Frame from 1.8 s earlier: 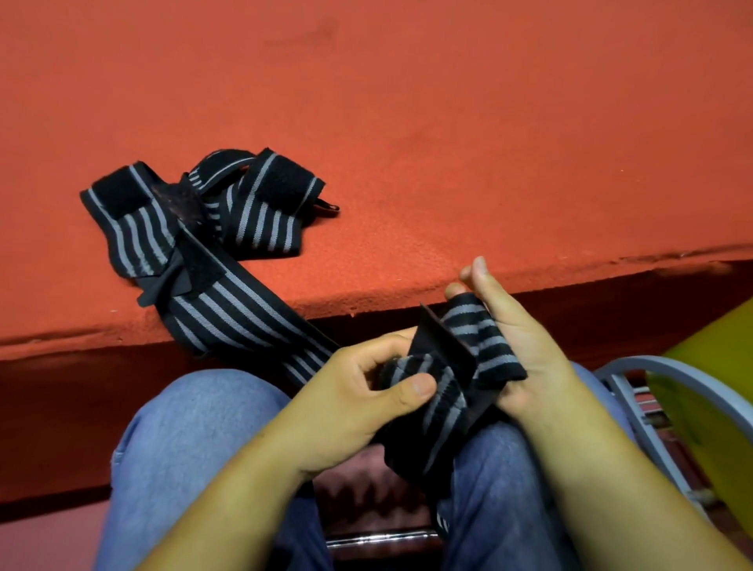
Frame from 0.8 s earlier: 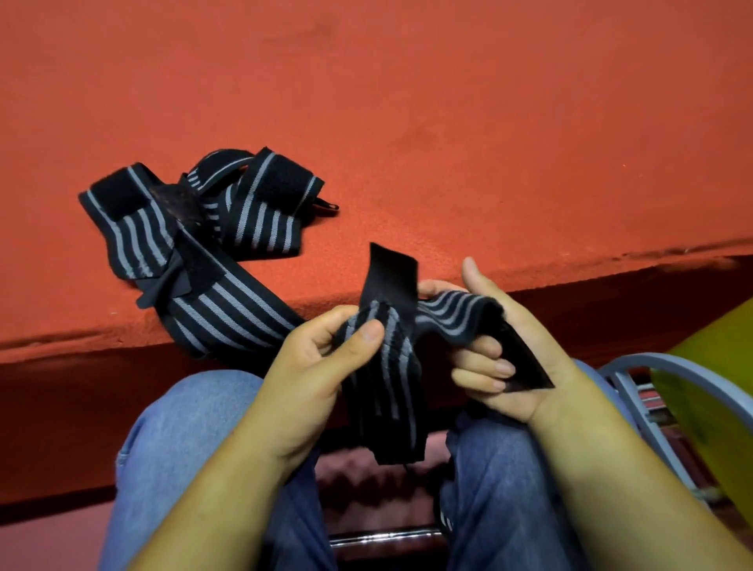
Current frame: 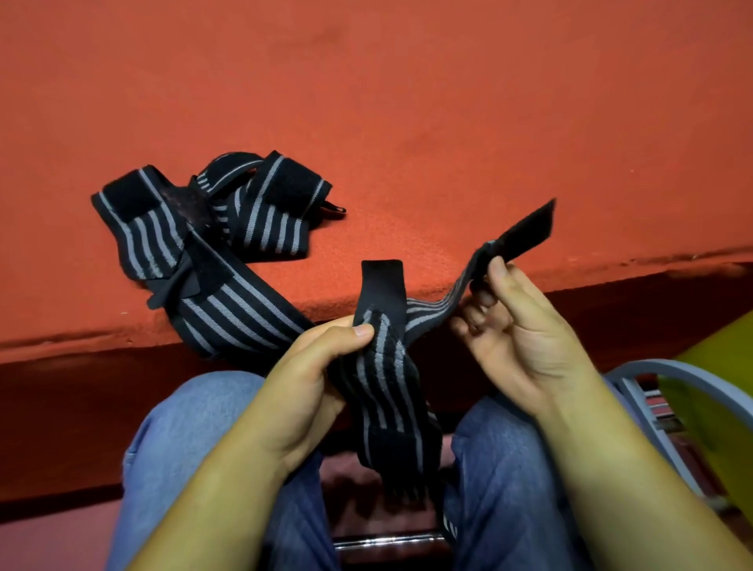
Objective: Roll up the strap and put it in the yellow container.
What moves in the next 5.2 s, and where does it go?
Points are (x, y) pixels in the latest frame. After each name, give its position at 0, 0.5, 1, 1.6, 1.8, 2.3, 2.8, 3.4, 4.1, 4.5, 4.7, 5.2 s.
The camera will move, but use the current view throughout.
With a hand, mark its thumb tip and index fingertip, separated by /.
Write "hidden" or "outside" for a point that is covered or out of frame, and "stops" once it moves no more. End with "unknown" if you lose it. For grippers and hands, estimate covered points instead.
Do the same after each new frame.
black strap with grey stripes: (400, 359) (404, 352) (397, 343) (363, 357) (404, 316) (424, 333) (427, 321) (378, 339) (476, 349) (477, 308) (473, 308) (472, 289)
left hand: (370, 335)/(399, 332) (380, 336)/(404, 331) (372, 314)/(391, 316) (315, 286)/(334, 280) (353, 295)/(366, 280) (375, 330)/(400, 320) (398, 339)/(408, 311) (339, 297)/(361, 295) (387, 336)/(377, 225) (406, 252)/(417, 206) (399, 247)/(412, 219) (402, 240)/(400, 244)
right hand: (485, 260)/(483, 270) (500, 255)/(474, 248) (482, 267)/(435, 270) (367, 387)/(380, 383) (403, 318)/(400, 324) (467, 276)/(444, 289) (430, 306)/(418, 291) (388, 352)/(376, 366) (495, 282)/(427, 320) (551, 255)/(534, 331) (540, 239)/(488, 291) (538, 225)/(547, 319)

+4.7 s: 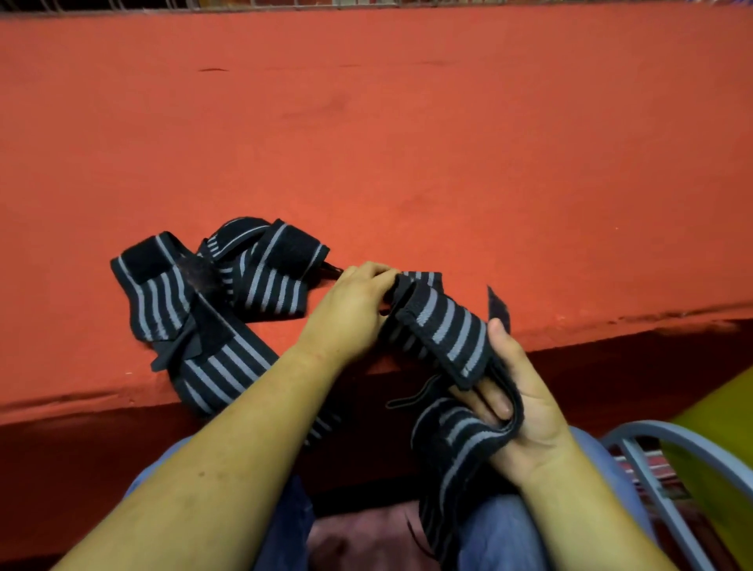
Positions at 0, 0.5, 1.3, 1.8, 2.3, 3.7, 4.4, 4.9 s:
black strap with grey stripes: (459, 371) (455, 355) (431, 422) (371, 405) (376, 383) (390, 379) (384, 384) (392, 389)
left hand: (392, 305)/(405, 279) (393, 302)/(390, 307) (400, 418)/(394, 321) (362, 347)/(367, 349) (357, 344)/(364, 352) (391, 362)/(389, 334) (385, 363)/(364, 318) (396, 365)/(397, 341)
right hand: (504, 320)/(467, 361) (508, 302)/(522, 390) (432, 353)/(399, 370) (428, 340)/(426, 372) (425, 355)/(402, 350) (406, 360)/(380, 357) (400, 365)/(373, 361) (408, 366)/(385, 359)

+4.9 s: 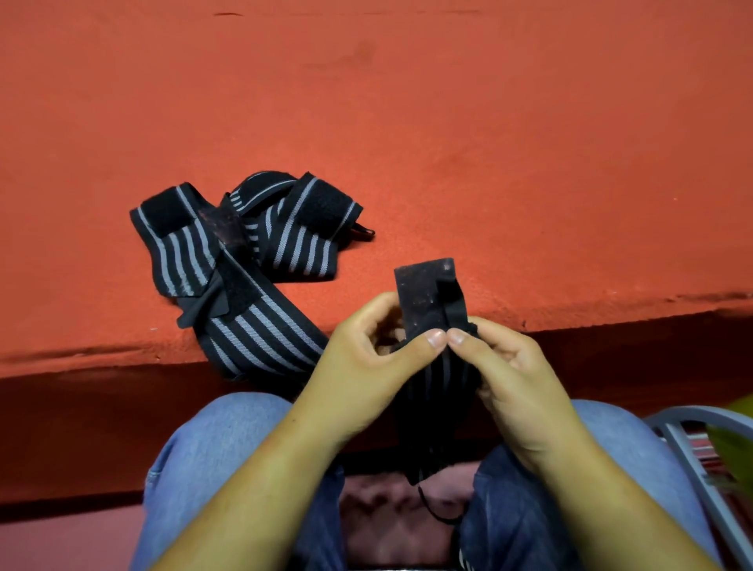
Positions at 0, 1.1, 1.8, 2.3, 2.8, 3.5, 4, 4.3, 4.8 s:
black strap with grey stripes: (433, 359) (406, 378) (415, 377) (419, 377) (428, 376) (428, 381) (430, 376) (435, 364) (433, 370)
left hand: (440, 334)/(440, 308) (405, 300)/(414, 295) (380, 287)/(415, 289) (414, 320)/(420, 306) (436, 337)/(439, 322) (427, 331)/(437, 299) (416, 343)/(443, 316) (411, 315)/(428, 284) (426, 335)/(430, 310)
right hand: (452, 336)/(425, 326) (421, 349)/(409, 378) (435, 338)/(417, 363) (430, 340)/(416, 354) (452, 323)/(434, 354) (450, 328)/(422, 341) (463, 319)/(422, 326) (458, 326)/(432, 312) (451, 327)/(427, 323)

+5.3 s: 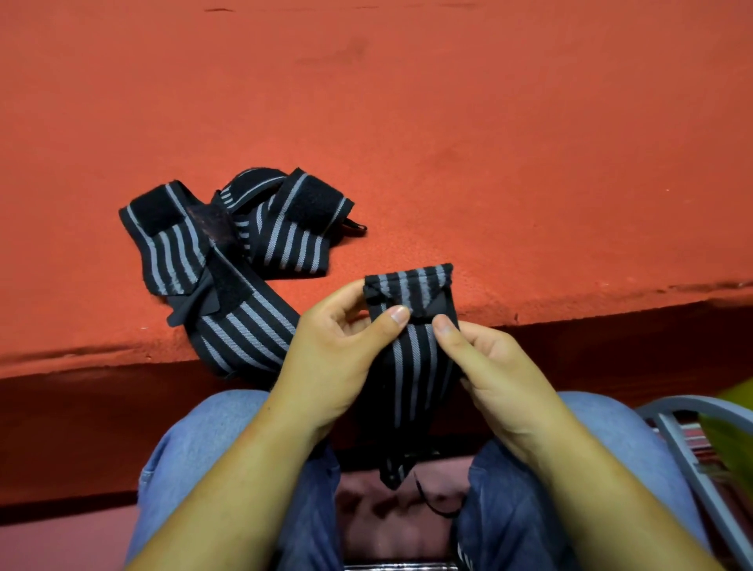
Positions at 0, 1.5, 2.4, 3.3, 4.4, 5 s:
black strap with grey stripes: (409, 351) (436, 369) (434, 366) (419, 380) (429, 367) (433, 373)
left hand: (405, 311)/(409, 289) (426, 329)/(430, 311) (423, 331)/(429, 310) (417, 338)/(431, 312) (416, 327)/(422, 304) (412, 320)/(416, 284)
right hand: (437, 315)/(407, 330) (442, 328)/(432, 307) (445, 317)/(413, 318) (460, 302)/(402, 322) (440, 317)/(417, 307) (454, 304)/(399, 330)

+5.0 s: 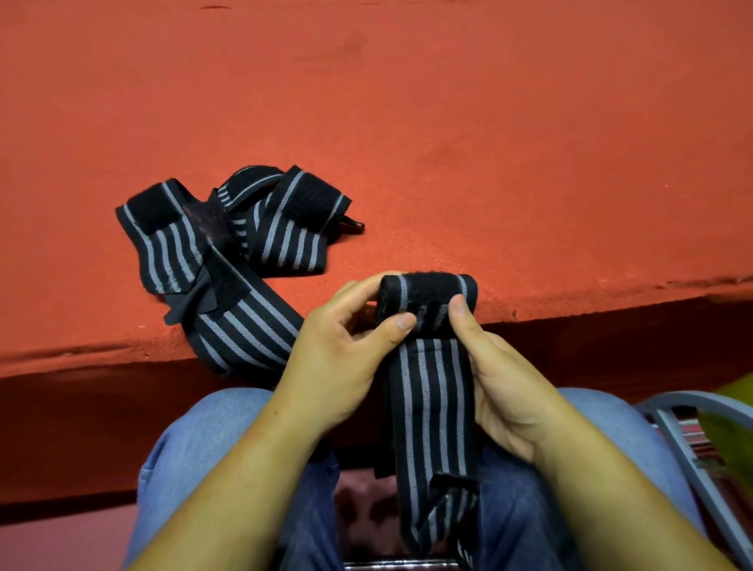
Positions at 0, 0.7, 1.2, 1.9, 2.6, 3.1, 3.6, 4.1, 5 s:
black strap with grey stripes: (431, 371) (431, 371) (436, 370) (434, 362) (436, 372) (458, 332) (458, 326) (475, 314) (440, 353)
left hand: (410, 317)/(414, 282) (420, 346)/(431, 287) (419, 330)/(418, 288) (417, 330)/(422, 304) (417, 335)/(431, 291) (442, 353)/(438, 321) (447, 355)/(446, 338) (432, 371)/(431, 380) (413, 320)/(412, 287)
right hand: (452, 301)/(397, 327) (452, 306)/(418, 310) (449, 301)/(428, 303) (454, 301)/(416, 311) (472, 289)/(411, 315) (483, 286)/(456, 285) (476, 296)/(455, 285) (500, 280)/(484, 270) (451, 323)/(444, 280)

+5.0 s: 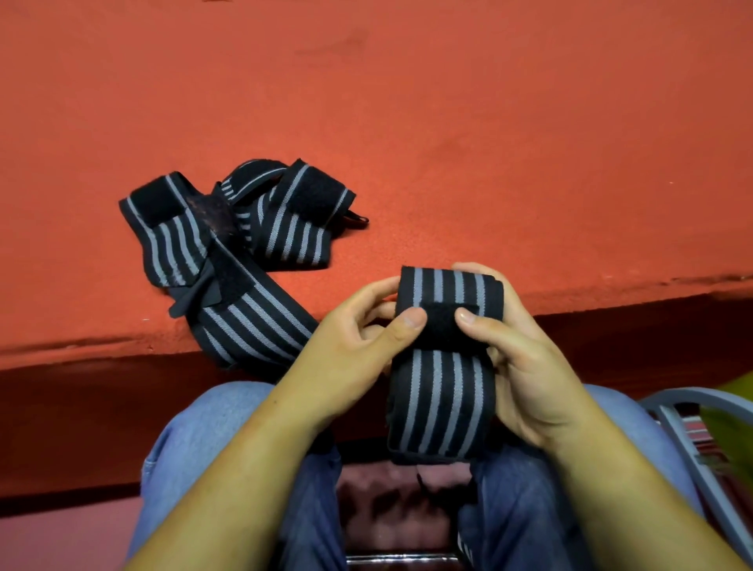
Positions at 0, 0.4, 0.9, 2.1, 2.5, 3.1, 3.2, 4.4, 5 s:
black strap with grey stripes: (445, 347) (439, 352) (442, 341) (443, 332) (468, 312) (434, 319) (432, 319) (415, 332) (406, 348)
left hand: (418, 314)/(417, 282) (415, 322)/(415, 290) (418, 330)/(417, 273) (417, 317)/(404, 262) (438, 370)/(464, 335) (442, 339)/(427, 296) (436, 337)/(420, 277) (446, 347)/(419, 277) (411, 298)/(412, 287)
right hand: (456, 317)/(448, 274) (451, 326)/(433, 294) (477, 281)/(412, 296) (453, 308)/(446, 273) (487, 282)/(471, 262) (457, 297)/(442, 279) (467, 286)/(440, 280) (417, 362)/(415, 288) (409, 383)/(403, 308)

